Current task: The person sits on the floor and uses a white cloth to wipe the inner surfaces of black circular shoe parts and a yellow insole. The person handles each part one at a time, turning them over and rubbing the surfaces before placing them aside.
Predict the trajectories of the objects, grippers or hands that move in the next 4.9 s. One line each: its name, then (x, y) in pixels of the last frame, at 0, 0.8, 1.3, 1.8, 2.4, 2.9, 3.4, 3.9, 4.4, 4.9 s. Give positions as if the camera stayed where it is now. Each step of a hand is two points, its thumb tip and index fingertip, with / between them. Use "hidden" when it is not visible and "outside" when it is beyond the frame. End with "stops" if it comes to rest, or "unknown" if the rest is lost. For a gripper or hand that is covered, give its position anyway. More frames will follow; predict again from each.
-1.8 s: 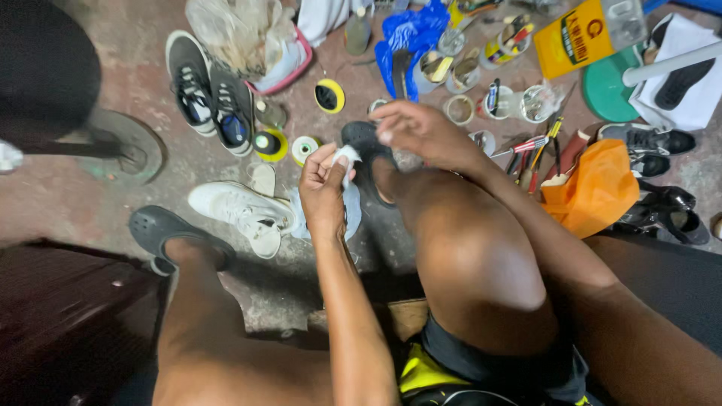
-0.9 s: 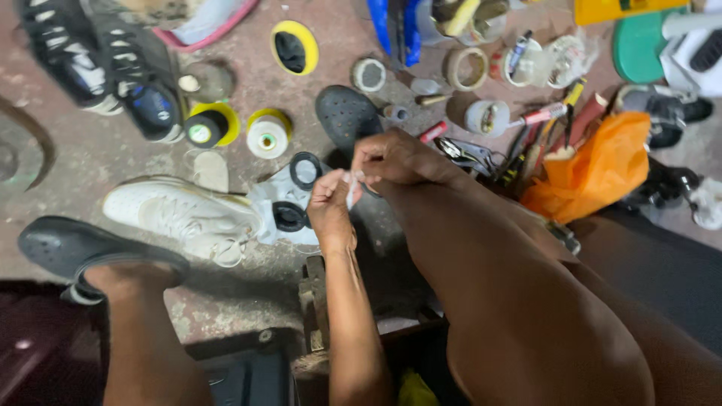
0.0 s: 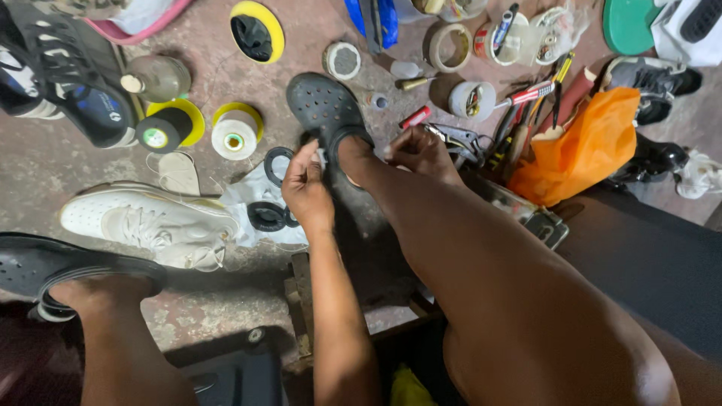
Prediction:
small white cotton wad: (389, 151) hidden hidden (382, 125) (377, 135) (370, 136) (365, 138) (359, 137) (363, 136) (370, 123)
white cotton tuft: (319, 158) (330, 160) (319, 156) (305, 150) stops
small clear plastic bottle: (375, 100) (375, 100) (385, 101) (355, 153) (354, 160) (349, 163) stops
small black bottle cap: (381, 103) (381, 103) (391, 101) hidden hidden hidden hidden hidden hidden (352, 65)
left hand: (316, 156)/(316, 144) (312, 157)/(318, 149) (356, 162)/(327, 134) (365, 153)/(347, 138) (346, 159)/(359, 151) (332, 157)/(352, 161) (324, 157)/(348, 151) (319, 160)/(358, 168) (333, 160)/(358, 157) (340, 166)/(345, 148)
right hand: (389, 157)/(396, 153) (404, 112)/(397, 102) (383, 108)/(391, 92) (361, 136)/(367, 136) (350, 139)/(356, 141) (351, 145)/(357, 145) (346, 147)/(347, 145) (346, 150)/(339, 147) (357, 147)/(350, 143) (348, 71)/(353, 54)

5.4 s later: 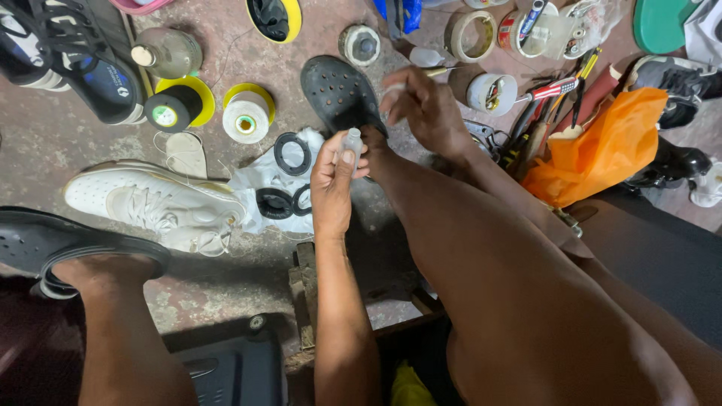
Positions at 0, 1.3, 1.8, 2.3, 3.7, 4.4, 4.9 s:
small white cotton wad: (391, 96) (360, 125) (361, 125) (360, 124) (391, 93) (396, 102) (531, 113)
small clear plastic bottle: (350, 150) (352, 144) (367, 138) (367, 135) (373, 98) (400, 103) (400, 103)
large black plastic ring: (292, 153) (292, 153) (292, 153) (292, 153) (285, 154) (282, 165) (216, 168)
left hand: (349, 150)/(352, 132) (363, 147)/(339, 126) (365, 144)/(341, 127) (363, 142)/(339, 125) (289, 170)/(271, 177) (286, 182)/(280, 186) (199, 191)/(210, 188)
right hand: (402, 96)/(391, 85) (372, 124)/(362, 119) (371, 126)/(360, 121) (371, 125)/(358, 119) (387, 98)/(393, 87) (397, 107)/(401, 101) (547, 119)/(531, 106)

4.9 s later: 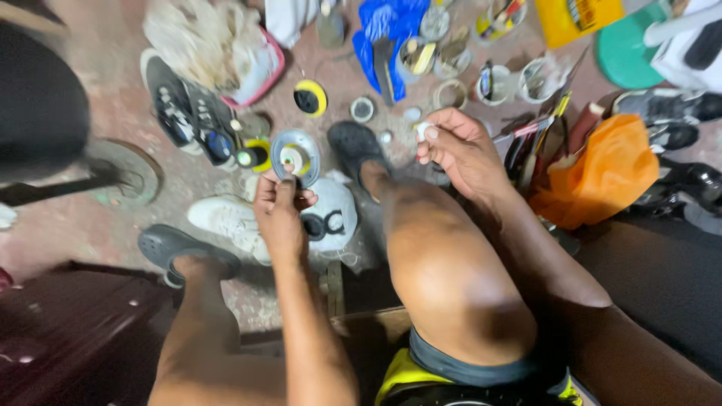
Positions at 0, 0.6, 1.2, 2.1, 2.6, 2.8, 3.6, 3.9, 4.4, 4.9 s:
small white cotton wad: (424, 131) (370, 321) (361, 390) (384, 391) (376, 391) (370, 393) outside outside (362, 396) outside
large black plastic ring: (296, 159) (316, 371) outside outside outside outside outside outside outside outside
left hand: (286, 176)/(291, 175) (301, 334)/(301, 320) (279, 404)/(278, 358) outside/(322, 375) outside/(330, 376) outside/(327, 376) outside/(276, 376) (288, 402)/(293, 378) (337, 390)/(339, 370) (309, 401)/(304, 376)
right hand: (430, 132)/(425, 129) (385, 332)/(379, 304) (375, 398)/(367, 377) (394, 396)/(393, 384) (385, 396)/(386, 383) (375, 398)/(376, 387) outside outside (364, 395)/(369, 395) outside

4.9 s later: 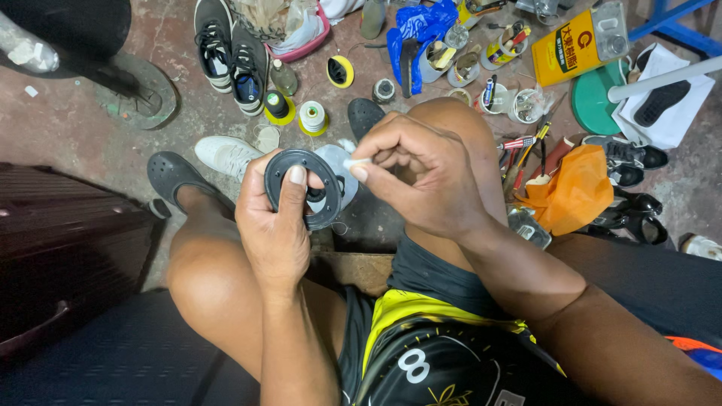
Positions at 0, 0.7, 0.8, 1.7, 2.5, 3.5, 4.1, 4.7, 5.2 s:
small white cotton wad: (354, 165) (344, 168) (341, 165) (356, 159) (342, 169) (349, 175) (357, 146) (355, 152) (344, 173)
large black plastic ring: (302, 189) (319, 196) (324, 198) (311, 197) (311, 198) (331, 208) (332, 179) (317, 173) (307, 170)
left hand: (299, 170)/(297, 159) (321, 179)/(319, 171) (329, 182)/(327, 175) (308, 181)/(314, 176) (322, 181)/(319, 180) (345, 197)/(340, 188) (332, 191)/(326, 156) (331, 174)/(326, 154) (321, 171)/(313, 152)
right hand: (352, 170)/(354, 157) (346, 172)/(350, 164) (345, 169)/(351, 160) (362, 160)/(347, 149) (348, 180)/(338, 155) (349, 179)/(345, 168) (360, 150)/(362, 139) (352, 158)/(355, 148) (348, 176)/(346, 165)

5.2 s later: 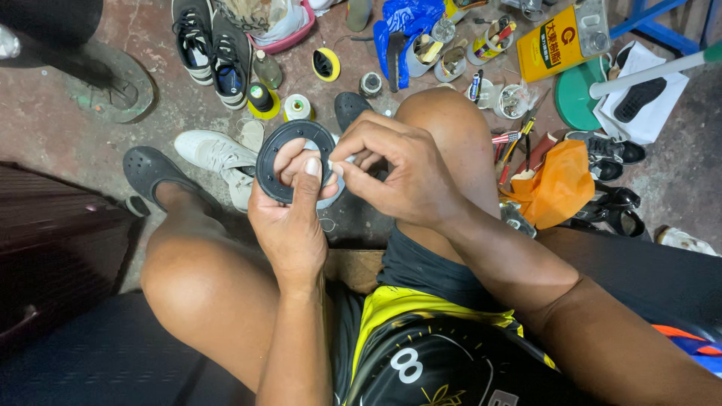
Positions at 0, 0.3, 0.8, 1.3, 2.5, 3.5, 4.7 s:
small white cotton wad: (335, 165) (345, 150) (344, 149) (347, 158) (341, 151) (345, 144) (348, 142)
large black plastic ring: (297, 162) (306, 166) (304, 169) (308, 173) (326, 183) (343, 183) (325, 177)
left hand: (312, 163)/(303, 144) (320, 168)/(316, 147) (332, 169)/(320, 148) (334, 178)/(328, 158) (349, 191)/(348, 176) (358, 189)/(351, 168) (345, 178)/(331, 157)
right hand: (339, 168)/(337, 157) (346, 152)/(346, 145) (345, 155)/(347, 142) (352, 159)/(351, 153) (342, 156)/(336, 148) (340, 151)/(338, 147) (346, 145)/(345, 139)

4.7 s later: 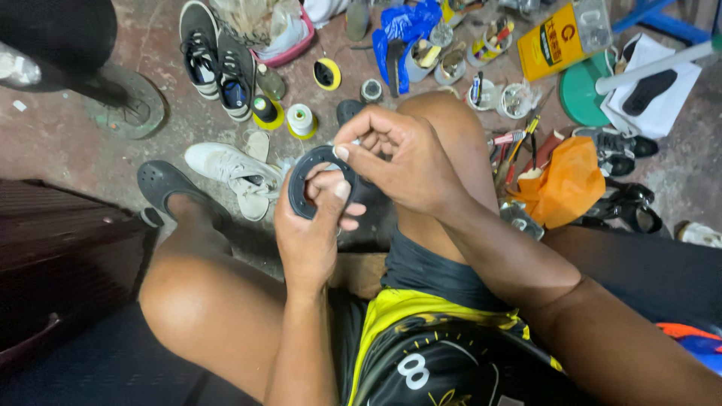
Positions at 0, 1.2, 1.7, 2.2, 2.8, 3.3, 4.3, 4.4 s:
small white cotton wad: (343, 149) (320, 187) (423, 74) (448, 52) (406, 77) (397, 92) stops
large black plastic ring: (323, 183) (330, 198) (295, 158) (299, 124) (332, 109) (353, 117) (347, 121) (347, 126)
left hand: (341, 183)/(329, 164) (345, 204)/(341, 186) (308, 162)/(296, 160) (308, 135)/(304, 127) (344, 128)/(339, 105) (350, 107)/(357, 99) (349, 108)/(354, 102) (350, 113)/(353, 107)
right hand: (341, 152)/(340, 146) (325, 185)/(316, 178) (438, 77)/(427, 60) (461, 50)/(442, 49) (412, 75)/(409, 73) (392, 95)/(394, 87) (385, 96)/(396, 77) (387, 97)/(394, 79)

